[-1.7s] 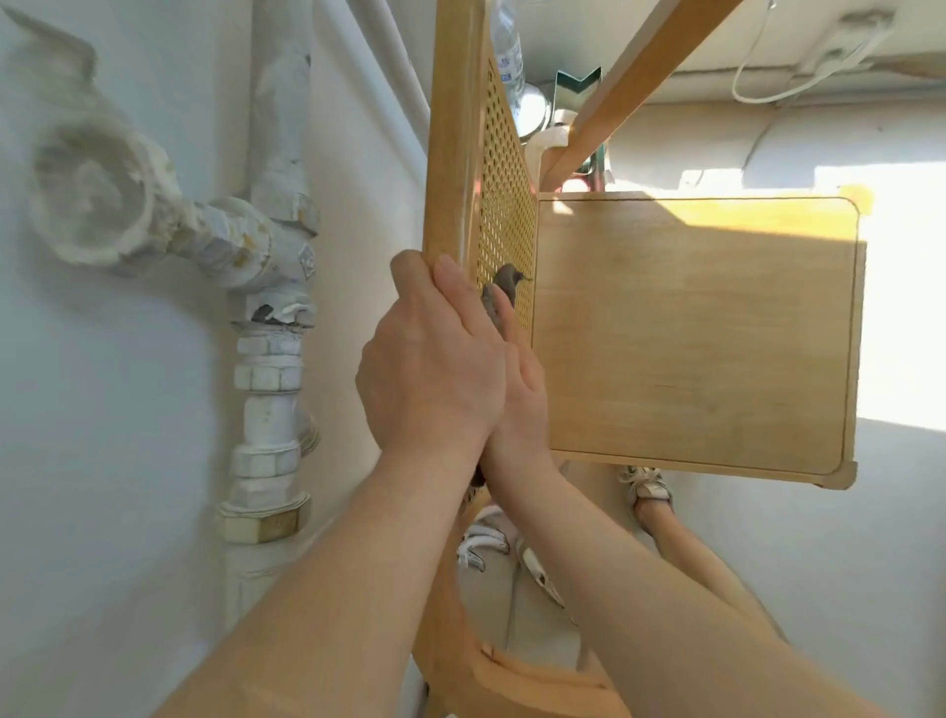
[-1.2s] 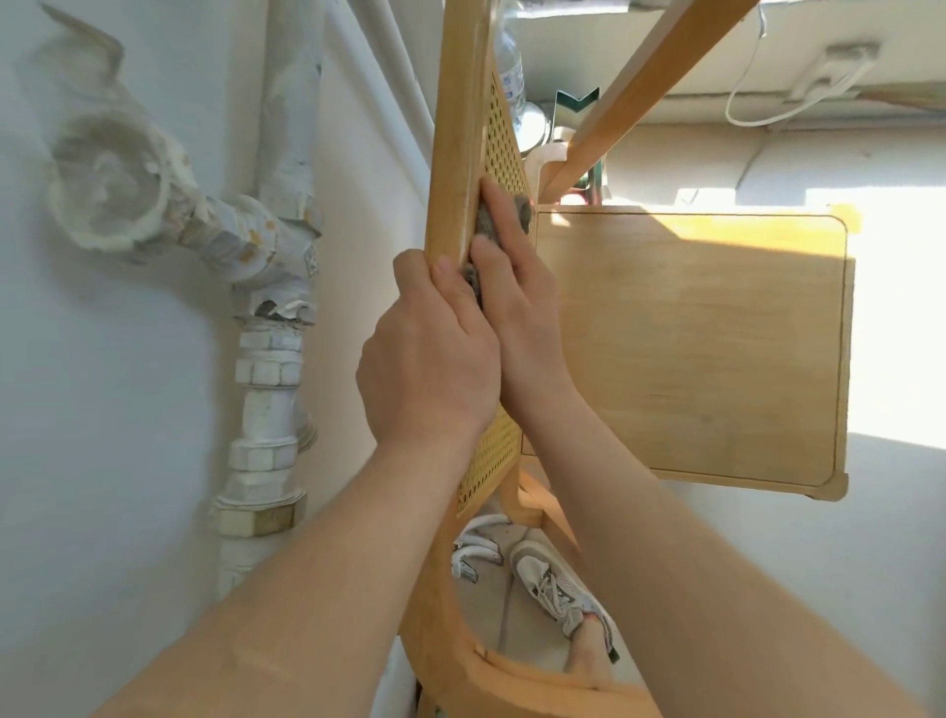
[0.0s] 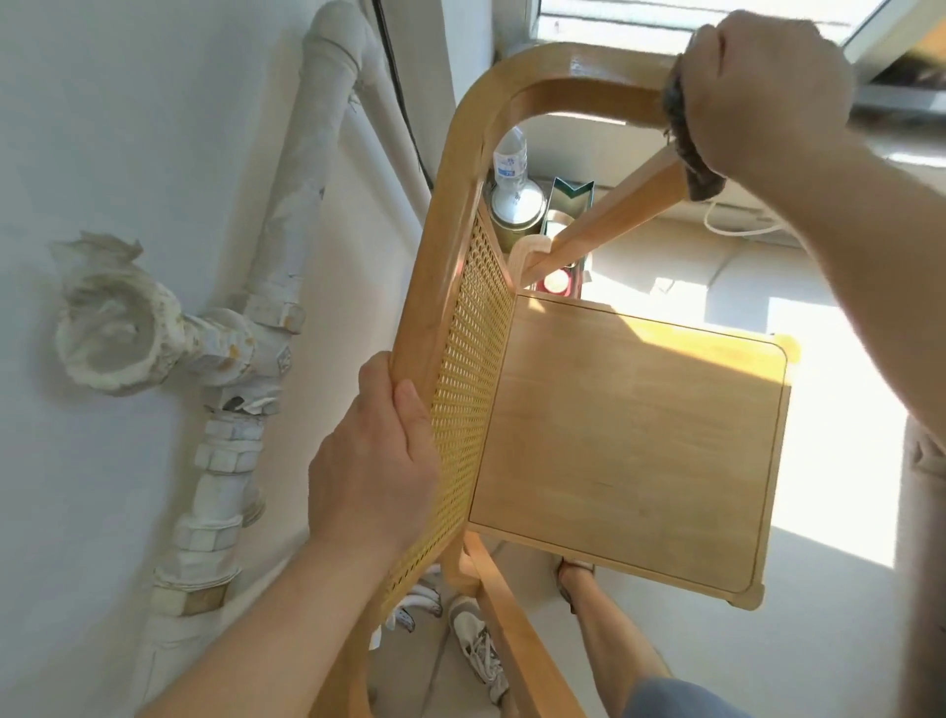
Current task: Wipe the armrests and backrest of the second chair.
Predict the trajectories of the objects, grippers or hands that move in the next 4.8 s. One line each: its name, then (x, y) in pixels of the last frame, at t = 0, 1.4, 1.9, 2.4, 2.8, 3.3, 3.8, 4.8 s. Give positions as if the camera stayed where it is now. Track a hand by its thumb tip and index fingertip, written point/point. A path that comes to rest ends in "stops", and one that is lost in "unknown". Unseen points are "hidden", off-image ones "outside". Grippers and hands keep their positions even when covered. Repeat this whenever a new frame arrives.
gray cleaning rag: (681, 126) (674, 122) (651, 205) (599, 282) (539, 289) (521, 279) (510, 293) (474, 298)
left hand: (406, 383)/(402, 363) (488, 134)/(447, 133) (487, 136)/(446, 119) (488, 135)/(451, 101) (494, 132)/(455, 85) (490, 130)/(453, 82) (493, 131)/(460, 97) (464, 228)/(435, 206)
right hand: (717, 50)/(727, 78) (710, 32)/(714, 90) (690, 188)/(674, 177) (598, 181)/(592, 187) (526, 241)/(519, 247) (494, 233)/(489, 250) (517, 268)/(496, 278) (479, 304)/(458, 294)

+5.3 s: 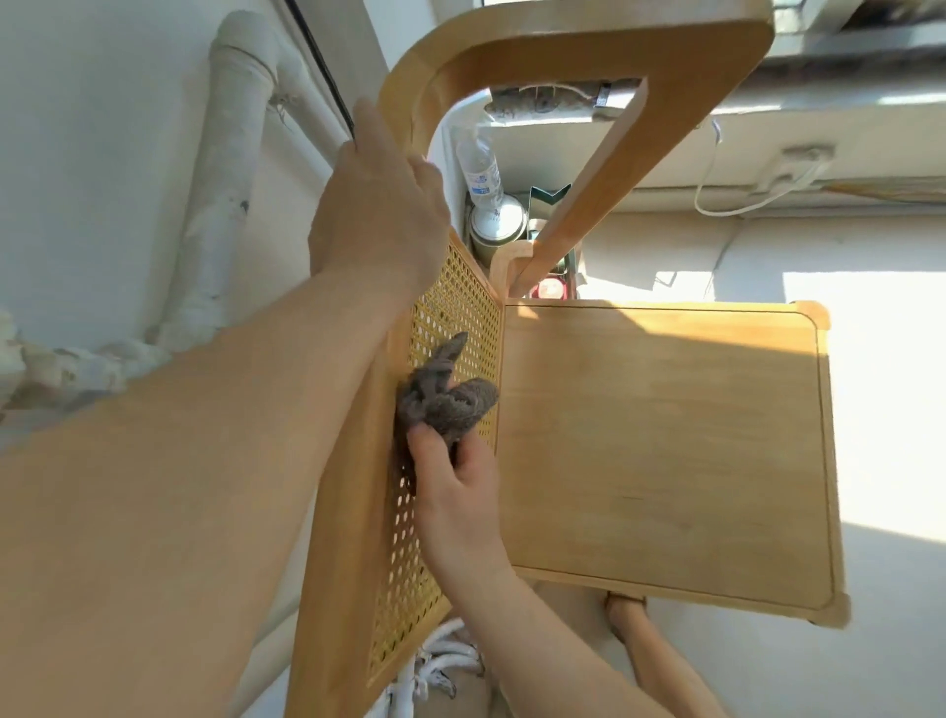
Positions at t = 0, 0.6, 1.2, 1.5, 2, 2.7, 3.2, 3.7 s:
gray cleaning rag: (443, 400) (448, 415) (432, 400) (455, 466) (400, 596) (427, 640) outside outside
left hand: (407, 149)/(377, 123) (391, 374)/(336, 310) (390, 365)/(332, 307) (385, 371)/(334, 325) (383, 370)/(333, 328) (377, 368)/(329, 329) (375, 362)/(326, 319) (360, 430)/(341, 391)
right hand: (410, 422)/(405, 430) (420, 447)/(421, 376) (412, 428)/(407, 359) (460, 463)/(459, 418) (378, 642)/(409, 487) (450, 630)/(431, 607) outside outside

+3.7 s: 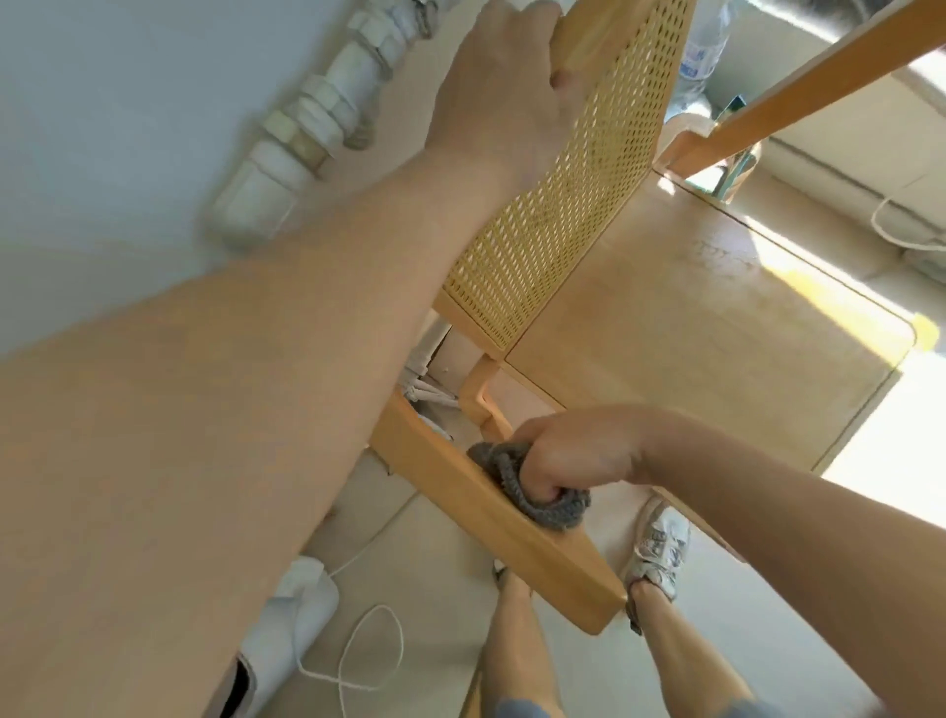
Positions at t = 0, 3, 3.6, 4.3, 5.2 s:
gray cleaning rag: (525, 486) (485, 360) (475, 403) (532, 411) (703, 230)
left hand: (564, 57)/(554, 36) (452, 361)/(466, 356) (450, 409)/(465, 378) (507, 437)/(525, 391) (754, 220)/(736, 206)
right hand: (539, 504)/(528, 493) (506, 363)/(504, 351) (495, 406)/(480, 383) (549, 439)/(542, 399) (768, 137)/(746, 152)

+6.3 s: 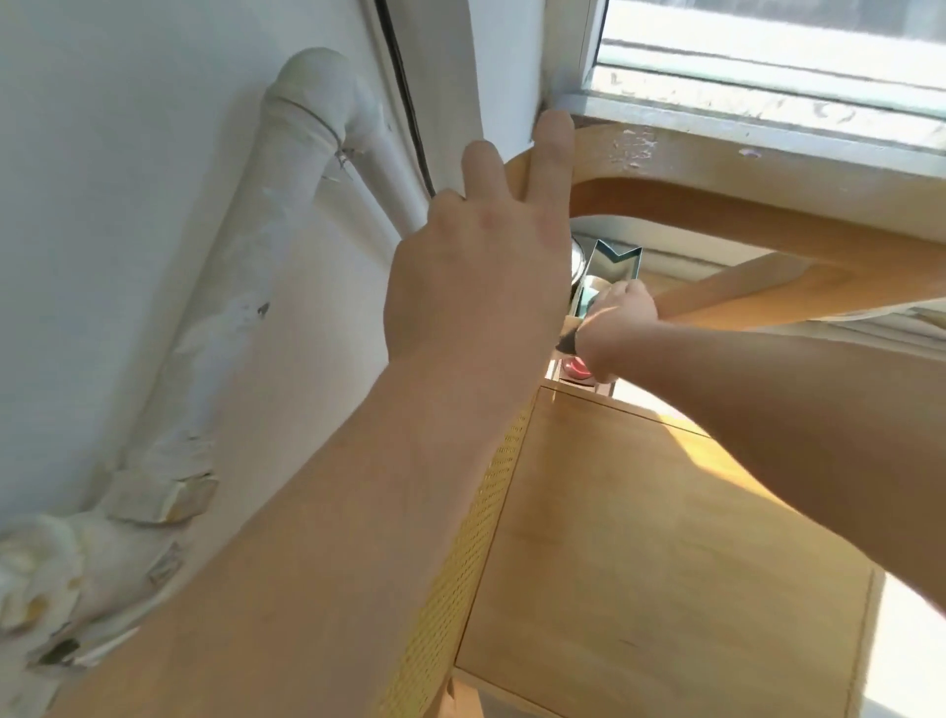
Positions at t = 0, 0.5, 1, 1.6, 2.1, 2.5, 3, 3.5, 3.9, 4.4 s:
gray cleaning rag: (568, 340) (560, 347) (544, 362) (548, 298) (734, 273) (794, 294) (798, 329) (854, 297) (676, 219) (812, 368)
left hand: (511, 239)/(537, 86) (517, 250)/(528, 104) (562, 180)/(532, 115) (549, 156)/(532, 140) (545, 160)/(529, 140) (540, 166)/(525, 143) (544, 164)/(526, 145) (547, 167)/(531, 152) (560, 156)/(532, 153) (559, 155)/(525, 148)
right hand: (601, 347)/(601, 328) (520, 359)/(503, 362) (510, 278)/(503, 261) (527, 255)/(509, 251) (783, 242)/(803, 186) (895, 263)/(871, 227) (820, 334)/(849, 306) (656, 156)/(657, 113) (718, 188)/(709, 129) (789, 304)/(814, 270)

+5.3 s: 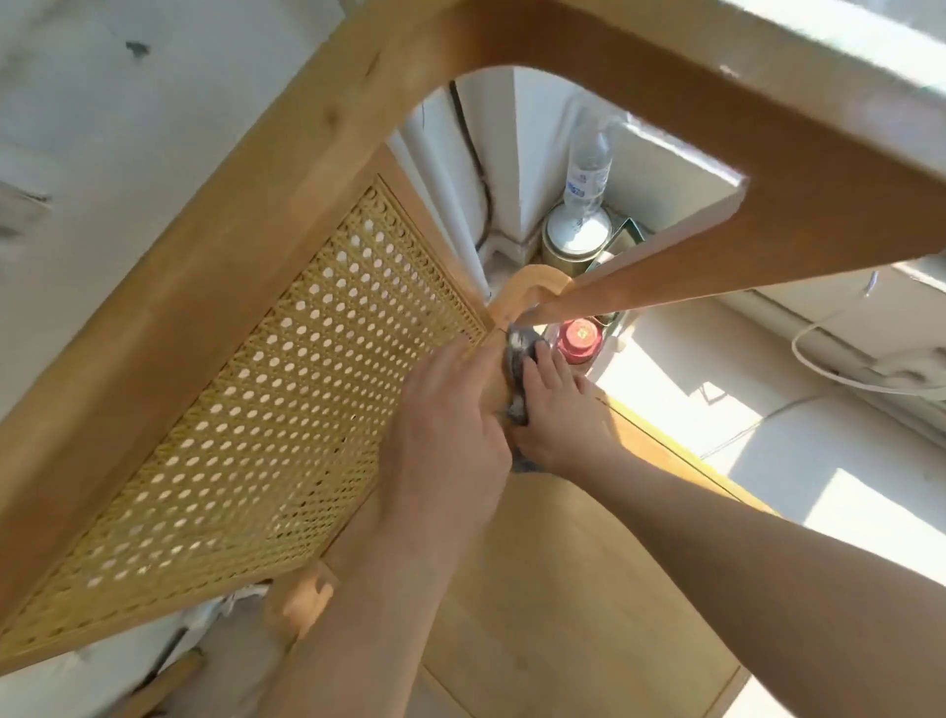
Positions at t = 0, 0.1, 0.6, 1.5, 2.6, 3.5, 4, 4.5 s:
gray cleaning rag: (520, 378) (481, 375) (487, 372) (599, 496) (571, 637) (648, 711) (693, 636) (627, 561)
left hand: (472, 396)/(489, 320) (458, 481)/(462, 404) (488, 431)/(485, 397) (581, 602)/(598, 525) outside/(541, 678) (601, 654)/(593, 632) (563, 583)/(570, 586) (531, 673)/(536, 672)
right hand: (507, 411)/(526, 357) (461, 448)/(472, 380) (484, 441)/(497, 370) (647, 553)/(623, 488) outside/(581, 638) outside/(676, 635) (744, 602)/(756, 598) (777, 617)/(756, 599)

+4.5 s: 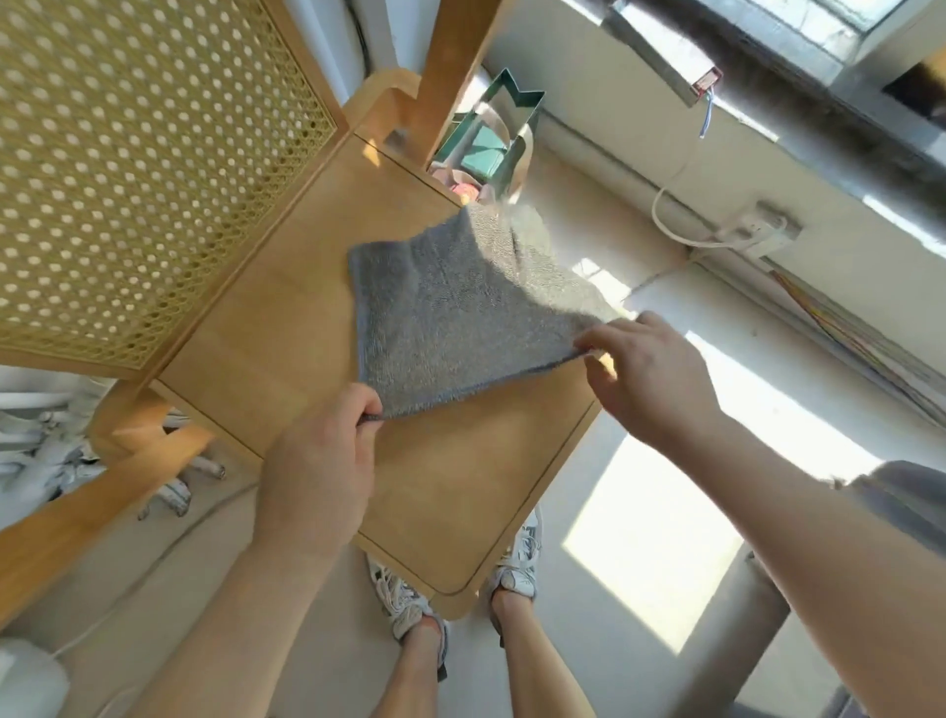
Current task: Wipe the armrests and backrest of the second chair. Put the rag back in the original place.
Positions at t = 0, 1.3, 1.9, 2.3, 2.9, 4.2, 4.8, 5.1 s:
gray cleaning rag: (466, 314) (515, 453) (417, 563) (269, 648) outside outside outside outside
left hand: (370, 421)/(373, 415) (516, 546)/(530, 487) (365, 644)/(399, 591) (257, 661)/(272, 576) outside outside outside outside
right hand: (599, 361)/(582, 348) (530, 483)/(548, 441) (432, 609)/(438, 606) outside outside outside outside outside

